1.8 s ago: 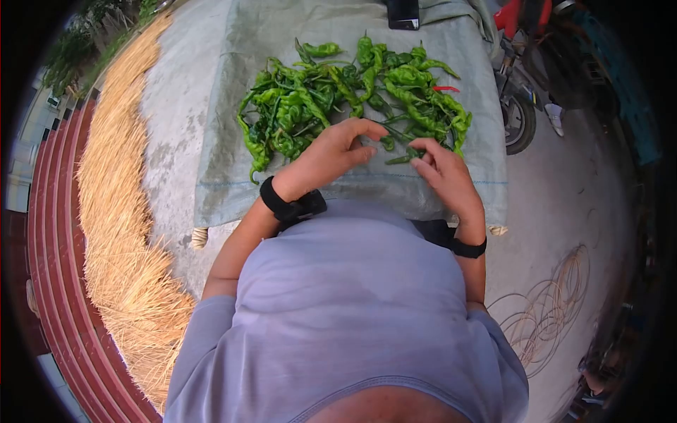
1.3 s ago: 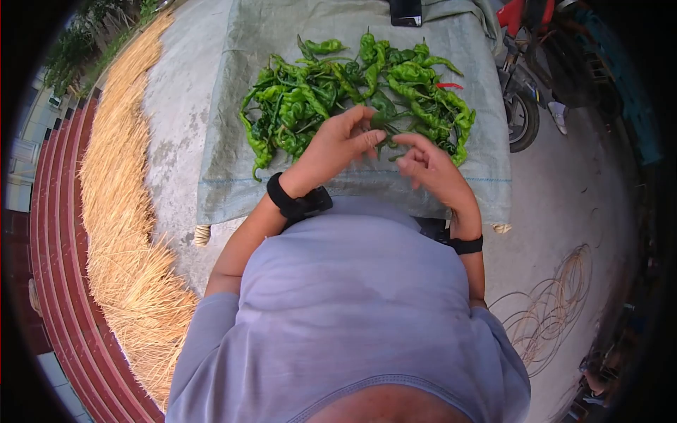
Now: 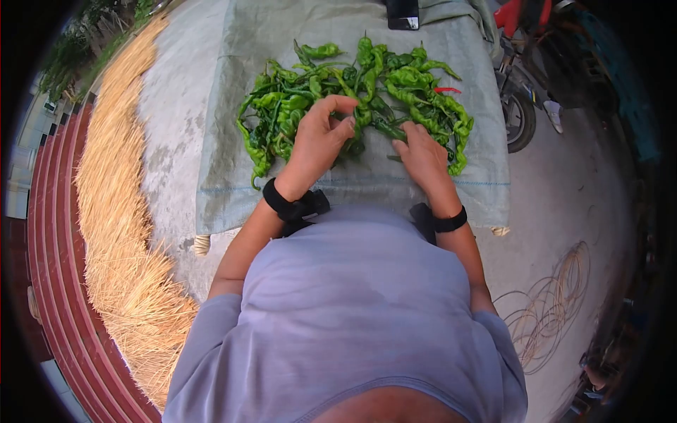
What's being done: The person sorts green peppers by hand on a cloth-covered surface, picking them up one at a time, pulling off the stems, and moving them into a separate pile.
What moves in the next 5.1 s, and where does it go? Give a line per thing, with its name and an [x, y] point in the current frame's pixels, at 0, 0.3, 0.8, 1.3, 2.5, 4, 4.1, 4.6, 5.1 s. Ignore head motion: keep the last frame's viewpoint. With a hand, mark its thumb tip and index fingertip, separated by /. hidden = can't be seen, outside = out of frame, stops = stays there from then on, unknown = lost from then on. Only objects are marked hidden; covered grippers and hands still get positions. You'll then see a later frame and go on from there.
long slender green pepper: hidden [435, 115] [432, 119] [440, 141] [441, 150] hidden hidden [390, 150] [371, 130]
left hand: [353, 120]/[353, 105] [376, 129]/[380, 119] [375, 98]/[380, 100] [311, 74]/[301, 60] [345, 91]/[344, 67] [374, 145]/[379, 126] [381, 153]/[389, 130] [403, 164]/[402, 152] [391, 118]/[396, 112]
right hand: [396, 143]/[405, 131] [428, 127]/[436, 119] [437, 126]/[434, 112] [458, 128]/[444, 126] [469, 127]/[444, 142] [399, 171]/[397, 160] [405, 158]/[408, 147] [423, 144]/[418, 138] [396, 159]/[392, 158]

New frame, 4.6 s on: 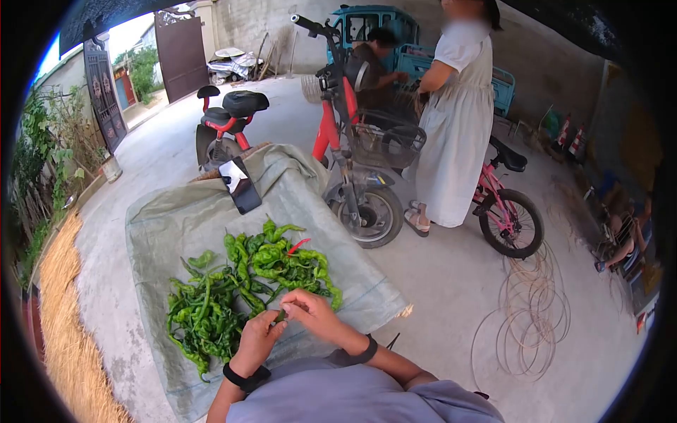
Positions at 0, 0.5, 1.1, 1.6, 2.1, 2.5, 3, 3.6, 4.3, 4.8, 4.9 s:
long slender green pepper: [280, 315] [259, 309] [208, 287] [206, 303] stops
stubby green pepper: hidden hidden hidden hidden [284, 307] [285, 307] [215, 288] hidden hidden hidden hidden
wrinkled light green pepper: hidden hidden hidden hidden hidden [316, 282] [316, 282] [305, 308] [271, 339] [221, 323] [221, 323]
left hand: [285, 325]/[281, 317] [253, 304]/[257, 296] [205, 304]/[186, 284] [281, 336]/[281, 321] [288, 322]/[280, 307] [285, 320]/[283, 312] [221, 300]/[212, 292] [284, 324]/[282, 311] [271, 328]/[272, 325] [203, 301]/[188, 288] [211, 304]/[197, 291]
right hand: [286, 306]/[282, 303] [278, 325]/[278, 324] [306, 312]/[300, 299] [307, 319]/[299, 312] [289, 304]/[287, 299] [292, 297]/[289, 299] [330, 288]/[329, 281] [313, 316]/[311, 309] [296, 317]/[293, 310] [294, 315]/[291, 311] [297, 303]/[297, 299]

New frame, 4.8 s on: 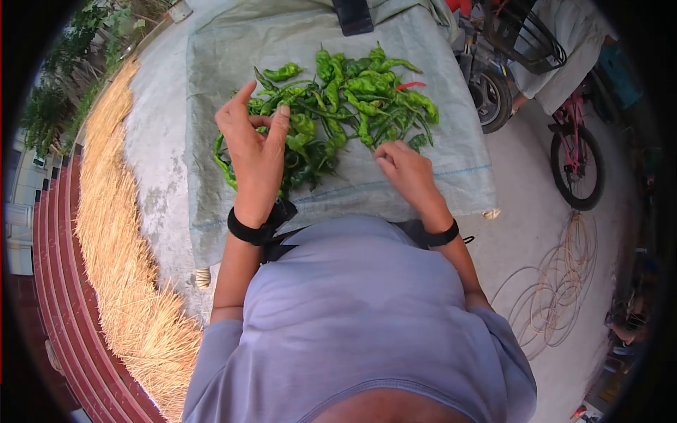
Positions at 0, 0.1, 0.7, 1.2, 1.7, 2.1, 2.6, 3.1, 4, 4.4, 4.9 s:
plump green pepper: hidden hidden [364, 146] [320, 123] hidden hidden hidden hidden hidden hidden hidden
short dark green pepper: [418, 142] [418, 142] [418, 142] [420, 145] [376, 148] [388, 155] [262, 95] hidden hidden hidden hidden
crinkled light green pepper: hidden hidden hidden hidden hidden hidden hidden [359, 147] [330, 110] [320, 125] hidden
left hand: [277, 107]/[261, 87] [288, 113]/[272, 93] [361, 166]/[372, 131] [291, 135]/[299, 103] [363, 164]/[372, 139] [366, 172]/[362, 168] [278, 117]/[246, 98] [346, 164]/[353, 141] [330, 132]/[323, 119] [326, 141]/[323, 116] [354, 170]/[362, 154]
right hand: [383, 161]/[381, 154] [393, 148]/[394, 143] [376, 159]/[376, 158] [411, 154]/[416, 140] [394, 151]/[391, 148] [403, 147]/[386, 146] [378, 165]/[376, 138] [372, 149]/[370, 132] [424, 133]/[431, 117] [419, 153]/[419, 131] [417, 145]/[418, 141]

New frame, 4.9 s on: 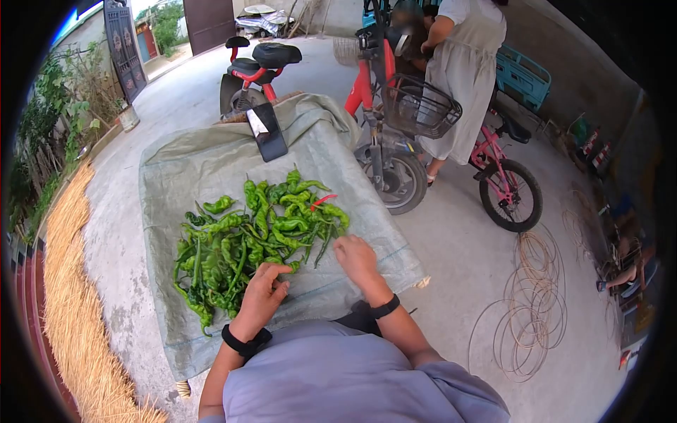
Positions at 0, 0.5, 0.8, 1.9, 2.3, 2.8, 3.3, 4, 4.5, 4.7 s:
small green pepper: hidden [299, 266] [273, 263] hidden hidden hidden hidden hidden hidden hidden
thick light green pepper: [337, 214] [337, 214] [337, 214] [313, 259] [226, 237] [219, 247] [219, 247] hidden hidden hidden
left hand: [287, 285]/[290, 272] [299, 281]/[296, 257] [278, 273]/[276, 261] [300, 286]/[296, 258] [241, 260]/[220, 236] [276, 274]/[279, 255] [287, 269]/[274, 240] [240, 263]/[229, 243] [267, 270]/[268, 257] [280, 273]/[279, 258]
right hand: [339, 250]/[338, 247] [317, 260]/[310, 256] [325, 243]/[319, 232] [322, 251]/[315, 251] [338, 231]/[340, 218] [322, 234]/[323, 228] [294, 270]/[288, 265] [323, 239]/[313, 220] [345, 233]/[345, 222] [338, 231]/[340, 221]

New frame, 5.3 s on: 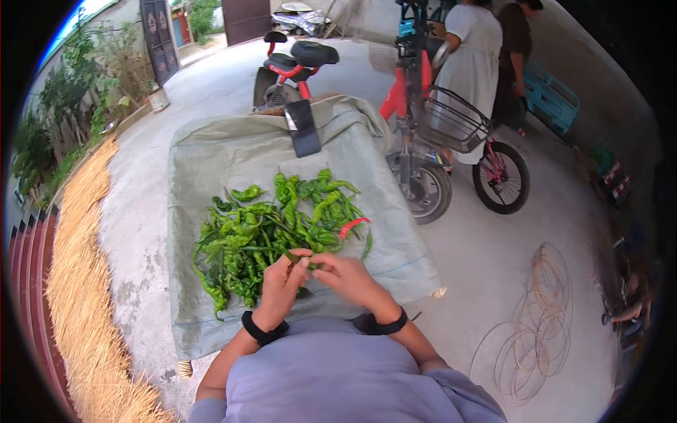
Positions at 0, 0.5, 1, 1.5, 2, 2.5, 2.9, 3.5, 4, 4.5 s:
red chili pepper: [352, 224] [352, 224] [352, 224] [352, 224] [352, 224] [362, 225] [368, 224] [335, 251] [283, 229] [248, 218]
long thin green pepper: [301, 261] [220, 228] hidden hidden hidden hidden hidden hidden hidden hidden
tapered green pepper: hidden hidden hidden [329, 259] [271, 234] hidden hidden hidden hidden hidden
left hand: [307, 260]/[310, 254] [237, 230]/[214, 217] [273, 240]/[272, 223] [331, 275]/[333, 266] [269, 251]/[263, 236] [300, 255]/[305, 237] [325, 279]/[335, 265] [322, 260]/[318, 239] [276, 237]/[271, 222] [270, 238]/[273, 222]
right hand: [318, 273]/[315, 258] [351, 248]/[351, 230] [344, 256]/[343, 248] [340, 252]/[339, 247] [366, 231]/[362, 229] [351, 246]/[351, 237] [343, 247]/[343, 233] [321, 263]/[324, 231] [338, 249]/[341, 228] [345, 246]/[345, 231]

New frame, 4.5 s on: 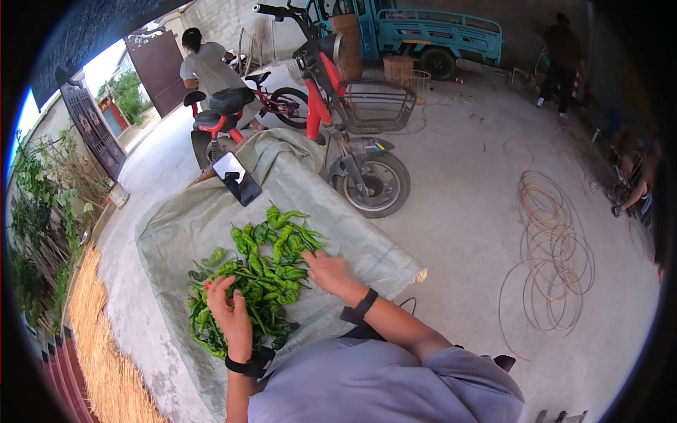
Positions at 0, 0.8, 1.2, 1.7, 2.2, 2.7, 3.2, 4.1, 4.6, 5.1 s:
long curved green pepper: hidden hidden hidden [262, 276] [229, 276] [193, 271] [193, 271] [193, 271] [193, 271] hidden
bumpy green pepper: hidden hidden hidden hidden hidden hidden [294, 283] [254, 294] [212, 293] [224, 288]
left hand: [235, 293]/[231, 279] [286, 308]/[270, 275] [271, 297]/[275, 293] [235, 287]/[244, 277] [203, 296]/[203, 282] [259, 300]/[246, 277] [295, 316]/[297, 301] [245, 295]/[219, 279] [210, 307]/[189, 286] [234, 301]/[216, 279]
right hand: [312, 271]/[306, 257] [284, 302]/[274, 286] [298, 277]/[293, 259] [306, 286]/[298, 261] [317, 254]/[310, 246] [310, 290]/[302, 272] [300, 290]/[302, 277] [289, 302]/[276, 287] [327, 278]/[320, 265] [327, 270]/[325, 253]

